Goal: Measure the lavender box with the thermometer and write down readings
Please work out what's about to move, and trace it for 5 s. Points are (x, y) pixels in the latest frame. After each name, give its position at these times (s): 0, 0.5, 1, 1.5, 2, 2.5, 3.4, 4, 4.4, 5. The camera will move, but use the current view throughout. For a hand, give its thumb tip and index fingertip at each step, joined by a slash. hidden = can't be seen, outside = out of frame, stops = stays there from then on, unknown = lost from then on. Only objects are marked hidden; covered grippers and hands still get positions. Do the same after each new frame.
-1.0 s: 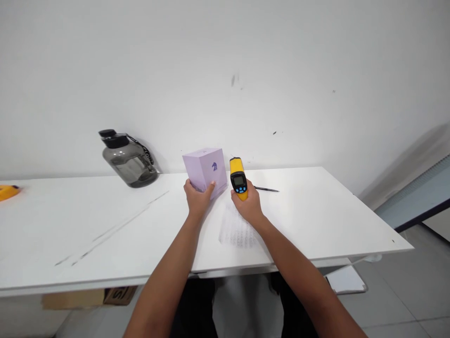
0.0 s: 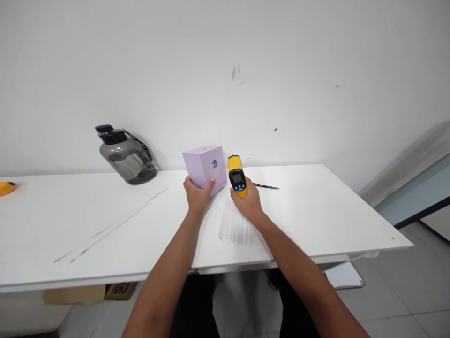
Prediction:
yellow infrared thermometer: (237, 176) (236, 176) (238, 175) (236, 176) (236, 176) (227, 178) (245, 183) (248, 188) stops
black pen: (265, 186) (265, 186) (265, 186) (265, 186) (265, 186) (265, 186) (284, 182) (279, 231) stops
left hand: (214, 180)/(192, 174) (219, 182)/(195, 173) (217, 183)/(196, 176) (217, 187)/(198, 182) (217, 187)/(195, 179) (232, 189)/(226, 180) (237, 195)/(240, 180) (239, 198)/(245, 186) stops
right hand: (233, 190)/(235, 180) (233, 190)/(235, 180) (233, 190)/(236, 179) (233, 190)/(236, 178) (231, 189)/(235, 179) (222, 199)/(233, 176) (275, 179)/(275, 186) (259, 224)/(266, 239) stops

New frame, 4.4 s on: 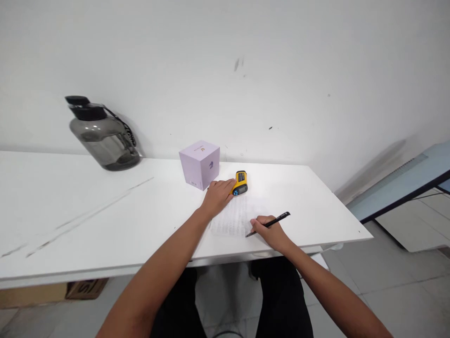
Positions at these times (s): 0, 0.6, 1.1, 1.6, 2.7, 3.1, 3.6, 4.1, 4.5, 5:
yellow infrared thermometer: (240, 183) (240, 184) (240, 185) (241, 185) (235, 178) (231, 171) (230, 172) (228, 171) (239, 173) (253, 175)
black pen: (269, 223) (270, 224) (271, 222) (272, 223) (268, 176) (250, 172) (249, 176) (242, 177) (264, 183) (264, 183)
left hand: (230, 193)/(238, 181) (230, 193)/(238, 183) (231, 192)/(238, 183) (231, 193)/(238, 183) (229, 188)/(233, 176) (228, 185)/(225, 169) (228, 184)/(224, 169) (227, 183)/(222, 166) (231, 190)/(233, 171) (211, 176)/(180, 158)
right hand: (249, 221)/(253, 235) (251, 220)/(253, 234) (252, 218)/(254, 233) (253, 218)/(255, 232) (257, 166)/(256, 171) (256, 176)/(255, 171) (252, 181)/(248, 181) (235, 188)/(237, 172) (225, 186)/(228, 179) (240, 183)/(243, 175)

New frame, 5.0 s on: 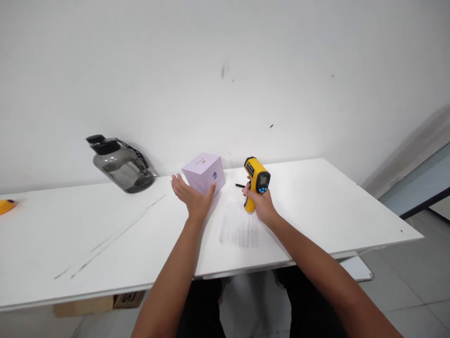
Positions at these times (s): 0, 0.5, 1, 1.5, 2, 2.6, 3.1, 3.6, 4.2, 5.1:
lavender box: (205, 175) (219, 179) (220, 180) (218, 179) (216, 178) (199, 175) stops
yellow infrared thermometer: (257, 179) (241, 187) (241, 189) (244, 187) (247, 184) (246, 178) (233, 182) (237, 179) (241, 176) (234, 181)
black pen: (241, 186) (241, 186) (241, 186) (241, 186) (241, 186) (241, 186) (241, 186) (241, 186) (241, 186) (249, 180)
left hand: (217, 185)/(184, 173) (224, 187)/(206, 180) (224, 187)/(210, 182) (222, 185)/(209, 181) (216, 180)/(207, 181) (214, 183)/(181, 175) (238, 194)/(236, 185) (223, 186)/(210, 175) (207, 182)/(182, 173) (240, 197)/(232, 183)
right hand: (243, 190)/(247, 181) (232, 199)/(235, 196) (233, 200)/(236, 199) (233, 197)/(240, 194) (237, 192)/(247, 182) (239, 188)/(252, 182) (232, 203)/(238, 185) (232, 199)/(244, 174) (234, 195)/(248, 172) (247, 194)/(241, 181)

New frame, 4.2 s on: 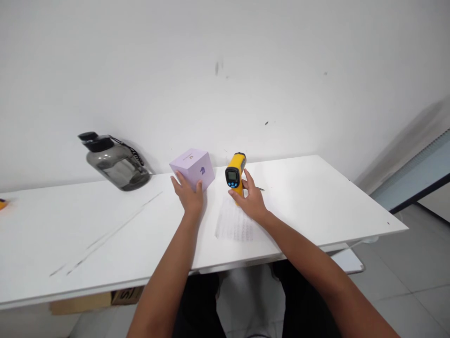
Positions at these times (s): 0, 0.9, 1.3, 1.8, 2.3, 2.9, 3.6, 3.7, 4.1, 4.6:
yellow infrared thermometer: (236, 173) (229, 178) (226, 176) (234, 179) (237, 179) (225, 175) (214, 176) (214, 176) (216, 175) (225, 178)
black pen: (259, 189) (248, 178) (245, 175) (265, 191) (261, 189) stops
left hand: (202, 179)/(178, 170) (235, 193)/(227, 180) (232, 189)/(224, 176) (237, 191)/(229, 177) (237, 192)/(230, 178) (230, 186)/(220, 175) (221, 188)/(214, 180) (221, 188)/(214, 181) (223, 189)/(216, 180) (228, 188)/(219, 178)
right hand: (229, 191)/(243, 169) (243, 191)/(236, 178) (257, 178)/(254, 180) (253, 183)/(253, 184) (249, 188)/(256, 196) stops

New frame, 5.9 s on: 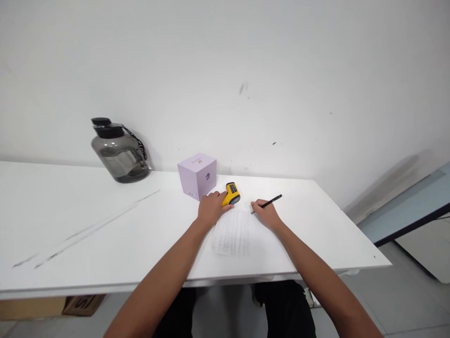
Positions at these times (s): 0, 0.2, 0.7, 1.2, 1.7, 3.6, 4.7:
lavender box: (198, 176) (198, 176) (198, 176) (198, 176) (198, 176) (213, 182) (215, 181)
black pen: (267, 204) (267, 204) (268, 204) (268, 204) (274, 204) (261, 188) (261, 188)
left hand: (232, 205)/(226, 194) (232, 205)/(226, 194) (232, 205)/(227, 194) (233, 205)/(227, 194) (233, 205)/(225, 194) (217, 192)/(205, 184) (218, 192)/(205, 182)
right hand: (251, 203)/(258, 212) (252, 202)/(256, 211) (252, 202)/(258, 211) (252, 202)/(259, 212) (258, 195)/(258, 203) (225, 204)/(227, 201) (225, 203)/(229, 203)

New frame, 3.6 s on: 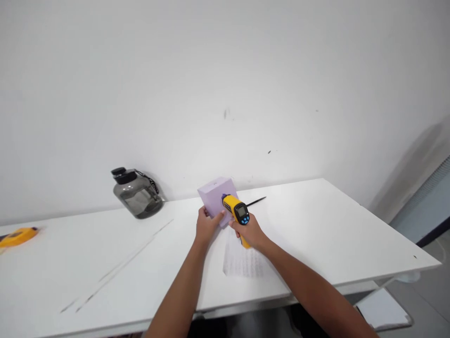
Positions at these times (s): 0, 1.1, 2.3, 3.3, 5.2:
lavender box: (218, 201) (219, 200) (198, 198) (197, 196) (202, 199)
yellow infrared thermometer: (237, 211) (238, 210) (246, 200) (245, 201) (234, 202)
left hand: (223, 210)/(211, 205) (223, 210)/(210, 202) (209, 203)/(190, 205) (210, 204)/(189, 203) (216, 211)/(191, 206)
right hand: (228, 222)/(231, 219) (229, 221)/(233, 220) (240, 208)/(245, 207) (239, 211)/(244, 207) (233, 220)/(240, 203)

